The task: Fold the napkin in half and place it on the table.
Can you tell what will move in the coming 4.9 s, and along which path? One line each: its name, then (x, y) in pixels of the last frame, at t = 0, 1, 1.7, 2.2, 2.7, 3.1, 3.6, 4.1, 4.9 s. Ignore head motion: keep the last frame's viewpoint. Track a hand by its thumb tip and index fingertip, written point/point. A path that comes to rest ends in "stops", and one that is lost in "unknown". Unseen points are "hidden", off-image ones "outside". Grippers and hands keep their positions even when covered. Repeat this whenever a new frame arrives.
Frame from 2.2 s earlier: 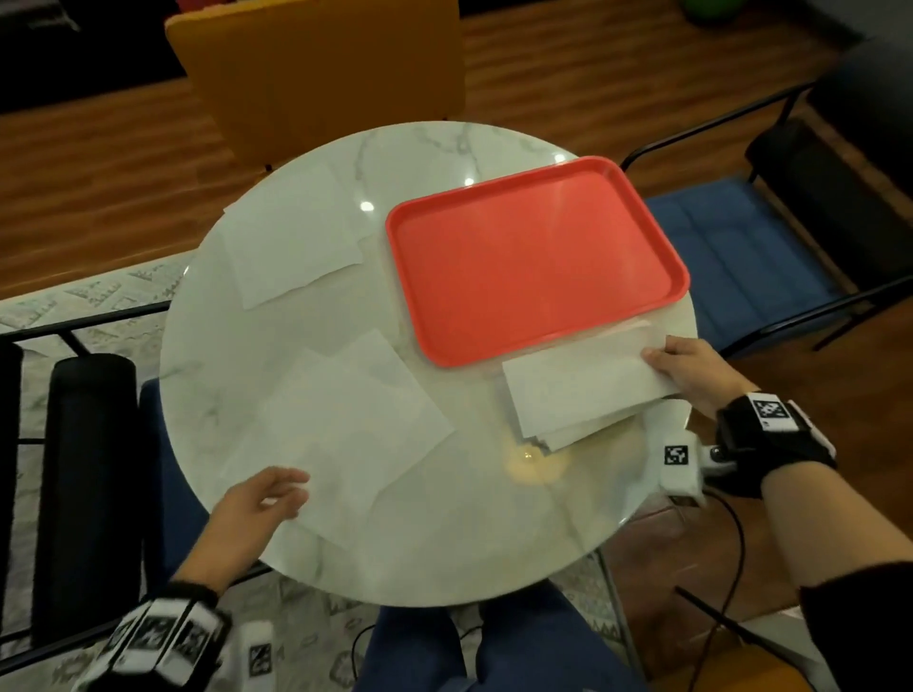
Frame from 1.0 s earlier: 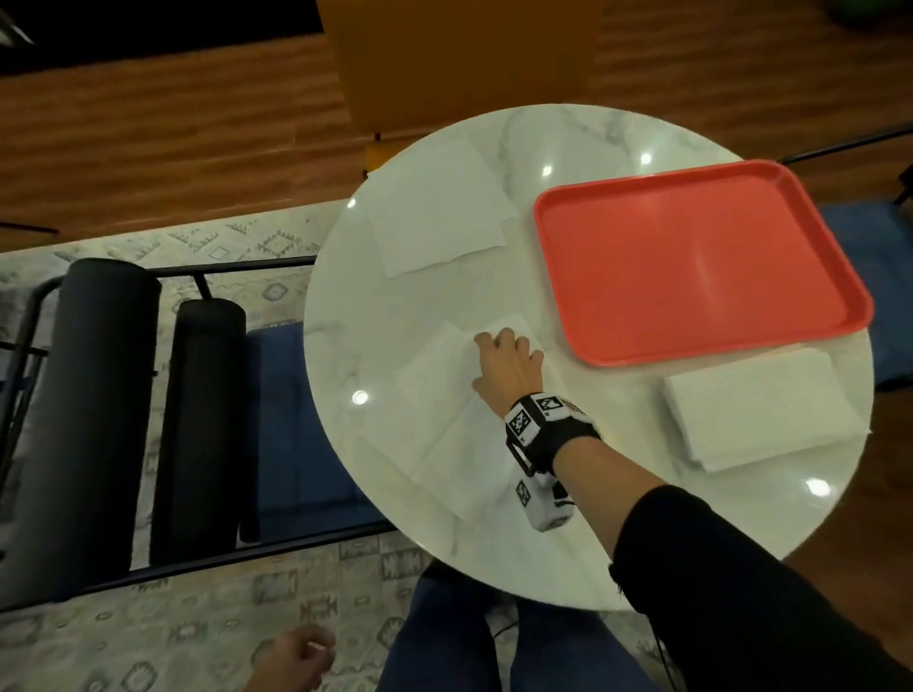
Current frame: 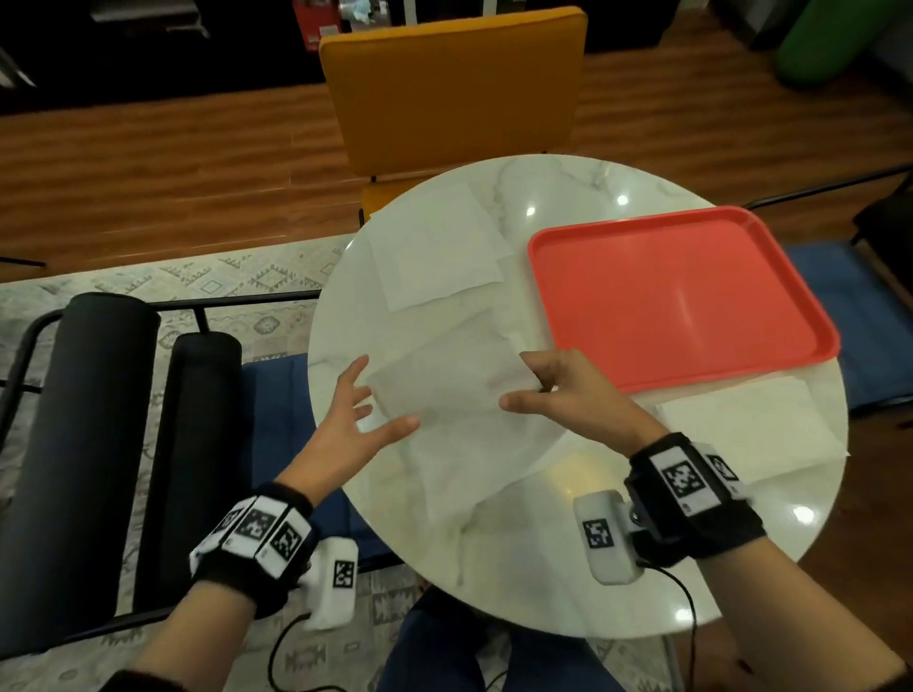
white paper napkin: (462, 411) (512, 444) (508, 465) (519, 464) (657, 431) (751, 433) stops
white paper napkin: (492, 396) (492, 396) (492, 396) (492, 396) (492, 396) (492, 396) (492, 396) (492, 396) (504, 437)
left hand: (416, 419)/(371, 354) (438, 465)/(462, 452) (494, 464)/(485, 418) (503, 427)/(498, 416) (616, 402)/(624, 398) (489, 496)/(499, 491) unknown
right hand: (504, 402)/(496, 395) (593, 443)/(578, 436) (537, 459)/(542, 419) (555, 460)/(561, 413) (724, 421)/(721, 419) (835, 417)/(819, 417) unknown

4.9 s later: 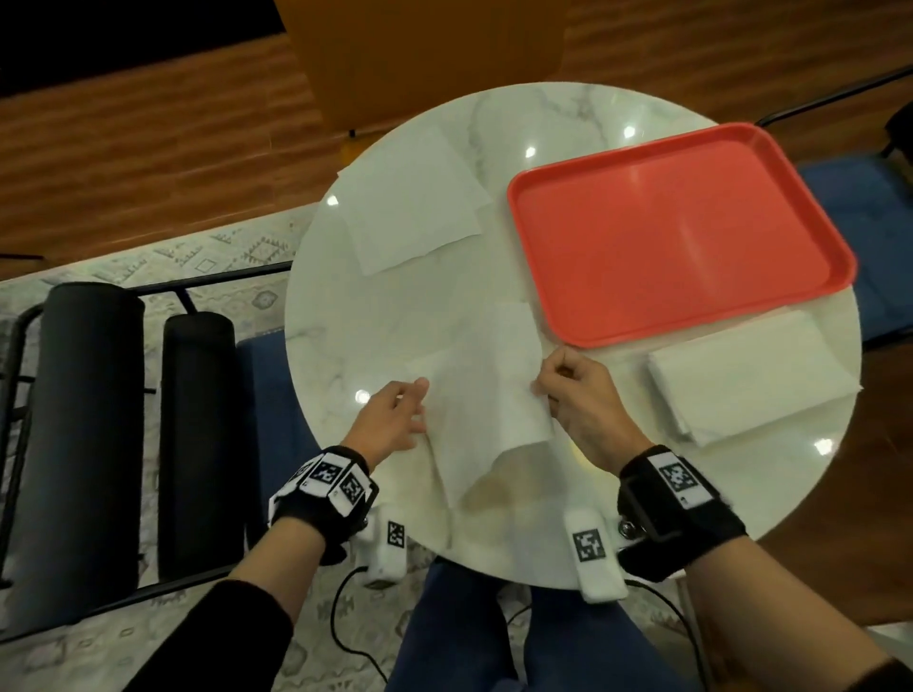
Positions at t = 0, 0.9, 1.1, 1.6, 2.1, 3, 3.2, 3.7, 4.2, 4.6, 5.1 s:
white paper napkin: (482, 399) (489, 403) (492, 404) (499, 434) (498, 444) (528, 451) (531, 450) (706, 375) (734, 381) (753, 384) (753, 384)
left hand: (424, 377)/(424, 394) (428, 398)/(423, 393) (425, 402)/(421, 393) (381, 422)/(419, 421) (493, 435)/(481, 387) (519, 440)/(503, 403) (519, 447)/(505, 427) (540, 427)/(543, 414) unknown
right hand: (531, 385)/(549, 382) (556, 379)/(553, 370) (564, 383)/(563, 379) (612, 412)/(578, 421) (513, 435)/(509, 395) (566, 439)/(562, 386) (567, 437)/(567, 383) (794, 353)/(774, 347) unknown

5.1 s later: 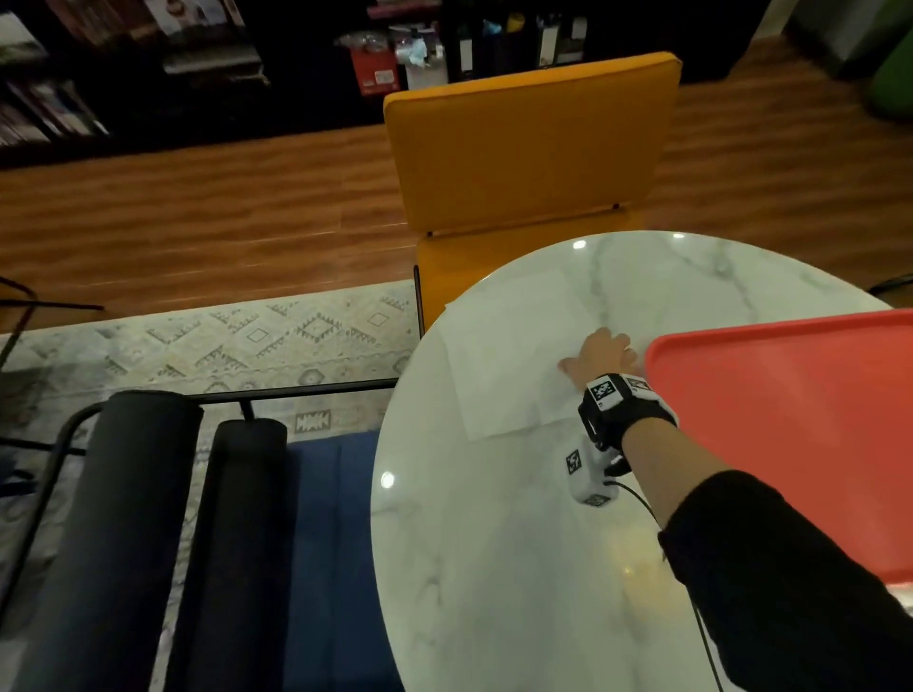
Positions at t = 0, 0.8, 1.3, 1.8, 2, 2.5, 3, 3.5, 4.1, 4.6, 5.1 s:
white paper napkin: (537, 383) (564, 460) (542, 515) (536, 497) (535, 488) (521, 488) (578, 505) outside outside outside outside
white paper napkin: (535, 307) (535, 307) (535, 307) (535, 307) (535, 307) (535, 307) (535, 307) (535, 307) (631, 398) (698, 452) (829, 587)

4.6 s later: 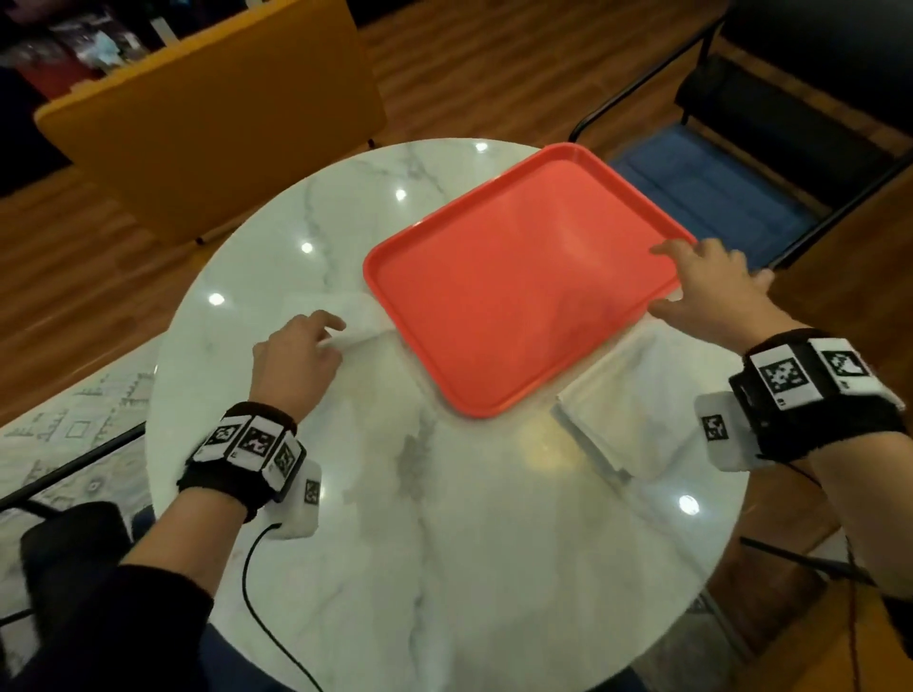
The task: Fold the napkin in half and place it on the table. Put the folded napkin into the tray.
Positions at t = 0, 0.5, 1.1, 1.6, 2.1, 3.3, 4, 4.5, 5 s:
white paper napkin: (331, 331) (297, 364) (286, 414) (287, 418) (342, 474) (324, 459) (490, 378) (684, 351) (670, 363)
left hand: (329, 348)/(339, 324) (278, 379)/(288, 343) (211, 404)/(206, 401) (186, 451)/(184, 443) (267, 518)/(268, 502) (286, 483)/(229, 486) (474, 398)/(475, 372) (716, 337)/(727, 313) (636, 375)/(620, 366)
right hand: (644, 305)/(653, 247) (314, 368)/(328, 372) (313, 410)/(296, 370) (342, 392)/(320, 386) (411, 451)/(402, 458) (373, 493)/(376, 434) (582, 392)/(584, 385) (737, 333)/(685, 299) (728, 334)/(735, 344)

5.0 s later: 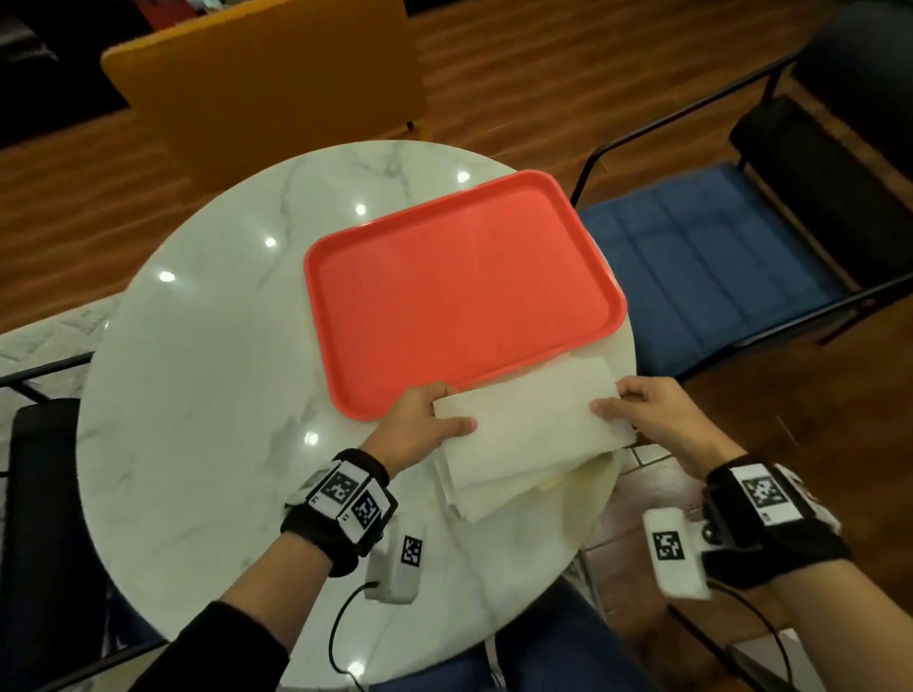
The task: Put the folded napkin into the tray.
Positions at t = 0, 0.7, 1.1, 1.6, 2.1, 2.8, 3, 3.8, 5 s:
stack of folded white napkins: (531, 439) (527, 444) (540, 393) (485, 371) (438, 357) (473, 296) (480, 269) (492, 250) (480, 270)
stack of folded white napkins: hidden hidden hidden hidden (337, 309) (364, 281) (367, 275) (366, 293) (370, 299)
left hand: (477, 421)/(472, 408) (512, 459)/(484, 386) (527, 449)/(523, 406) (431, 335)/(463, 342) (382, 326)/(379, 326) (374, 272)/(357, 235) (368, 264)/(351, 229) (374, 262)/(356, 246) (400, 272)/(383, 253)
right hand: (585, 406)/(607, 416) (549, 431)/(581, 397) (567, 420)/(556, 365) (513, 358)/(519, 346) (440, 345)/(443, 335) (470, 271)/(468, 273) (482, 255)/(477, 257) (491, 239)/(489, 242) (468, 255)/(489, 239)

